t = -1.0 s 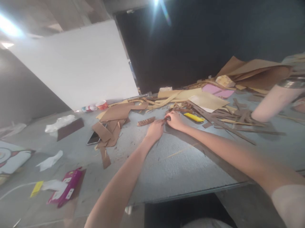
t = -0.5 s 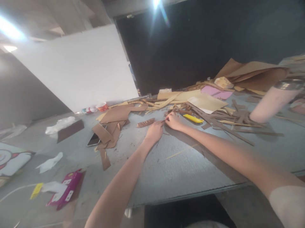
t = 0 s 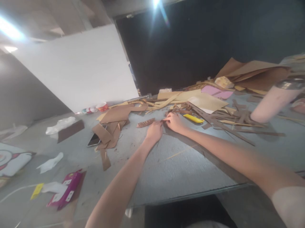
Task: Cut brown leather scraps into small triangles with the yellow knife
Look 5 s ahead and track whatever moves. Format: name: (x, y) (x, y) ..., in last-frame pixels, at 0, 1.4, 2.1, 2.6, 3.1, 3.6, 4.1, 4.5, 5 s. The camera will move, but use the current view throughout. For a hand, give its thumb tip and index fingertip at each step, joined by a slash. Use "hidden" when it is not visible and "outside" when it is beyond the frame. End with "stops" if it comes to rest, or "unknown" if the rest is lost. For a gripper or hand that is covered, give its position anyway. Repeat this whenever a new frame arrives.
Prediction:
right hand: (167, 121)/(163, 121) (168, 122)/(162, 122) (167, 124)/(163, 125) (166, 124)/(165, 126) (167, 123)/(165, 124) (167, 123)/(164, 122) (163, 125)/(162, 122) stops

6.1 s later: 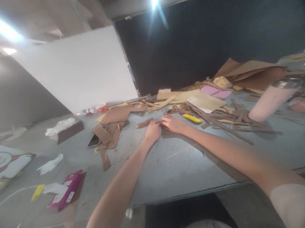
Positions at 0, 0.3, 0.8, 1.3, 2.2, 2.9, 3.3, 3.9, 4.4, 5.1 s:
right hand: (162, 126)/(162, 127) (163, 124)/(163, 125) (163, 125)/(163, 126) (163, 123)/(164, 125) (165, 121)/(167, 122) (165, 121)/(168, 122) (165, 121)/(168, 121) (164, 122)/(168, 122) (163, 121)/(165, 121) (163, 120)/(164, 123)

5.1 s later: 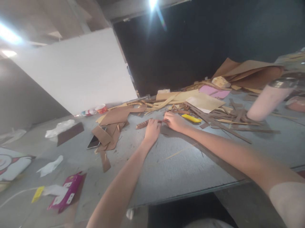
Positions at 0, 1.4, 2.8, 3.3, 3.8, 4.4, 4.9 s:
left hand: (160, 124)/(161, 123) (159, 128)/(163, 126) (157, 135)/(164, 128) stops
right hand: (163, 120)/(164, 123) (164, 123)/(164, 125) (163, 121)/(165, 129) (163, 123)/(170, 131) (163, 120)/(165, 127) (163, 124)/(167, 127) (162, 126)/(164, 127)

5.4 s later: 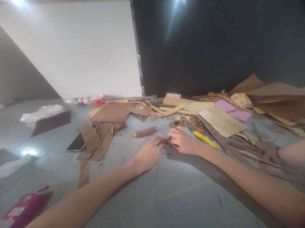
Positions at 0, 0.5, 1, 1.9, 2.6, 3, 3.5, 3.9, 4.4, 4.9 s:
small brown leather strip: (167, 141) (165, 140) (163, 140) (162, 139) (160, 137) (160, 138) (161, 138) (162, 142) (162, 139) (165, 138)
left hand: (159, 149)/(167, 145) (158, 148)/(168, 144) (162, 143)/(163, 147) (162, 142)/(162, 147) (158, 134)/(160, 138) (159, 136)/(159, 139) (158, 135)/(159, 139) (163, 141)/(162, 145) (163, 142)/(162, 146) (155, 139)/(159, 131)
right hand: (169, 144)/(168, 148) (168, 144)/(167, 148) (166, 140)/(166, 145) (166, 140)/(164, 143) (166, 143)/(159, 143) (165, 143)/(160, 147) (168, 139)/(164, 142) (163, 143)/(165, 147) (164, 140)/(167, 145) (165, 139)/(167, 146)

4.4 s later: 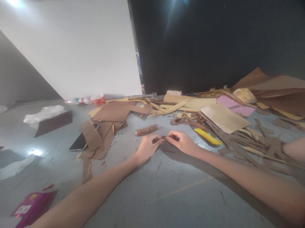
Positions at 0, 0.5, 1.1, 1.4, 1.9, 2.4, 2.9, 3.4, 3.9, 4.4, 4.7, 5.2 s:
small brown leather strip: (163, 137) (167, 135) (171, 131) (169, 130) (170, 130) (169, 133) (169, 131) (169, 133) (169, 134) (170, 134) (170, 134) (169, 137)
ridged brown leather piece: (146, 130) (147, 131) (157, 137) (157, 136) (158, 137) (158, 138) (158, 138) (159, 139) stops
left hand: (165, 139)/(163, 144) (157, 136)/(161, 129) (160, 141)/(161, 136) (159, 140)/(162, 133) (159, 140)/(163, 135) (161, 141)/(167, 137) (161, 141)/(166, 137) (162, 141)/(167, 138) (162, 142)/(166, 138) (162, 141)/(165, 136) (162, 142)/(166, 137) (162, 142)/(168, 137)
right hand: (166, 138)/(168, 142) (166, 137)/(168, 143) (171, 131)/(171, 135) (172, 131)/(169, 133) (171, 133)/(168, 134) (170, 134)/(168, 138) (171, 132)/(172, 135) (170, 134)/(170, 137) (168, 136)/(168, 139) (170, 135)/(168, 135) (170, 135)/(168, 135) (169, 138)/(167, 140)

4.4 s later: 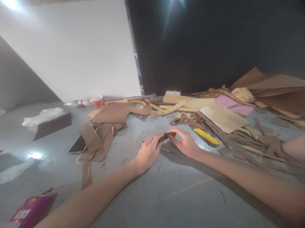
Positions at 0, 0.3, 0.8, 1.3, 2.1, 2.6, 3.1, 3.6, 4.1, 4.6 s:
right hand: (169, 136)/(167, 136) (169, 135)/(168, 136) (169, 139)/(167, 141) (168, 136)/(167, 134) (167, 139)/(169, 144) (167, 139)/(166, 140) (165, 138)/(164, 141) (167, 138)/(167, 139) (166, 138)/(164, 140) (166, 140)/(163, 140)

